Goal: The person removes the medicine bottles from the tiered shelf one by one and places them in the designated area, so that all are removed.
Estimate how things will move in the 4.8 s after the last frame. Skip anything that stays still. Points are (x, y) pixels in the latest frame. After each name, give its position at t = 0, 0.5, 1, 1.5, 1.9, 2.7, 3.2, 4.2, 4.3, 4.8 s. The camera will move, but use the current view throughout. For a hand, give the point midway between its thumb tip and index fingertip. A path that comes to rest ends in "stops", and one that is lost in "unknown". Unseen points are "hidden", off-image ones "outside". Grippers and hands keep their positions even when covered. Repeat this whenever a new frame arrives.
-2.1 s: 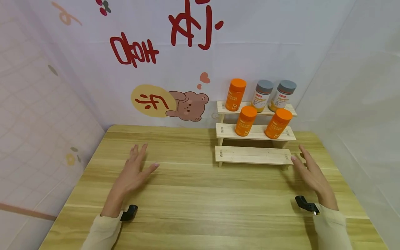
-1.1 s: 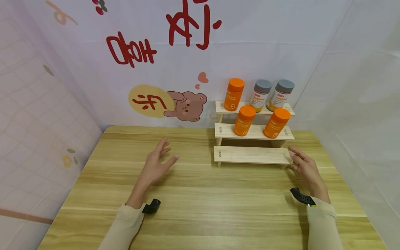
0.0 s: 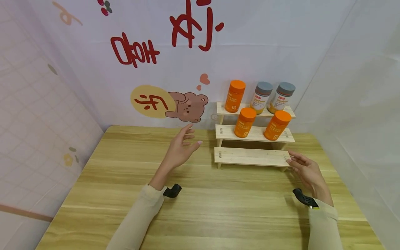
orange medicine bottle: (235, 97) (235, 97) (235, 97) (235, 97) (235, 97) (236, 97) (233, 98) (213, 102) (211, 103) (203, 111)
left hand: (197, 133) (207, 123) (217, 111) (224, 99) (230, 91) (239, 90) (236, 88) (214, 93) (211, 95) (202, 104)

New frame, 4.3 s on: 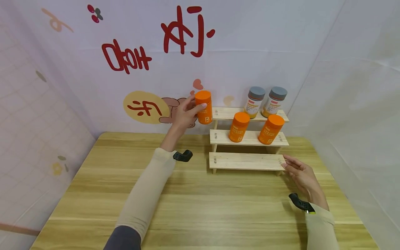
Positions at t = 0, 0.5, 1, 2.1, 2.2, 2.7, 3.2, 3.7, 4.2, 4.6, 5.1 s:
orange medicine bottle: (204, 108) (196, 115) (192, 124) (188, 137) stops
left hand: (204, 99) (195, 108) (191, 118) (188, 133) (188, 133) (189, 137) (186, 131) (186, 121) (192, 111) (203, 105) (214, 100)

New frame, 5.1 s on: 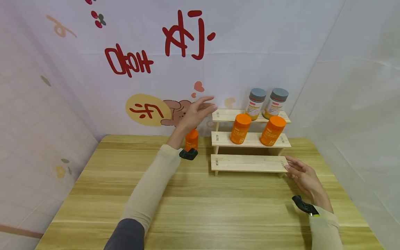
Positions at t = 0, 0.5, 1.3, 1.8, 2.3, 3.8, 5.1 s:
white-labeled bottle with gray cap: (255, 104) (255, 104) (255, 104) (255, 104) (255, 104) (242, 102) (215, 103)
left hand: (215, 102) (225, 97) (243, 96) (255, 93) (258, 93) (246, 94) (216, 95)

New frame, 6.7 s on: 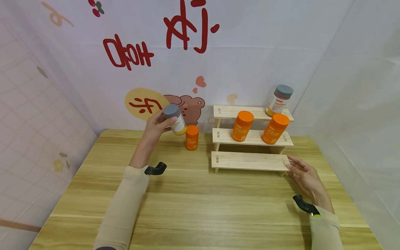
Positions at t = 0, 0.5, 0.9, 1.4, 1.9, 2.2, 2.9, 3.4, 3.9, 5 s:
white-labeled bottle with gray cap: (176, 120) (171, 128) (172, 135) (173, 138) stops
left hand: (173, 113) (170, 122) (171, 129) (172, 134) (171, 132) (167, 125) (173, 112) (186, 105) (208, 100) (242, 89)

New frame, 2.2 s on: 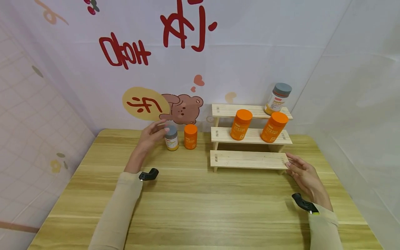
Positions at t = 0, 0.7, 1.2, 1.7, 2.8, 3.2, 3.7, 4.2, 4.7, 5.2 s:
left hand: (166, 125) (171, 111) (184, 104) (206, 99) (240, 88) (251, 86) (263, 84) (275, 85) (282, 88) (285, 91)

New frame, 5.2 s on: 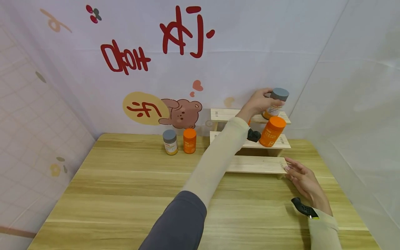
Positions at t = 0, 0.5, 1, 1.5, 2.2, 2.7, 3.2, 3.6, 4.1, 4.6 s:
white-labeled bottle with gray cap: (275, 104) (273, 102) (262, 95) (250, 97) (237, 101) (226, 103) (215, 108) (209, 118) (200, 130) (193, 144)
left hand: (282, 95) (280, 91) (268, 84) (255, 86) (240, 91) (229, 94) (218, 101) (210, 111) (200, 125) (194, 137)

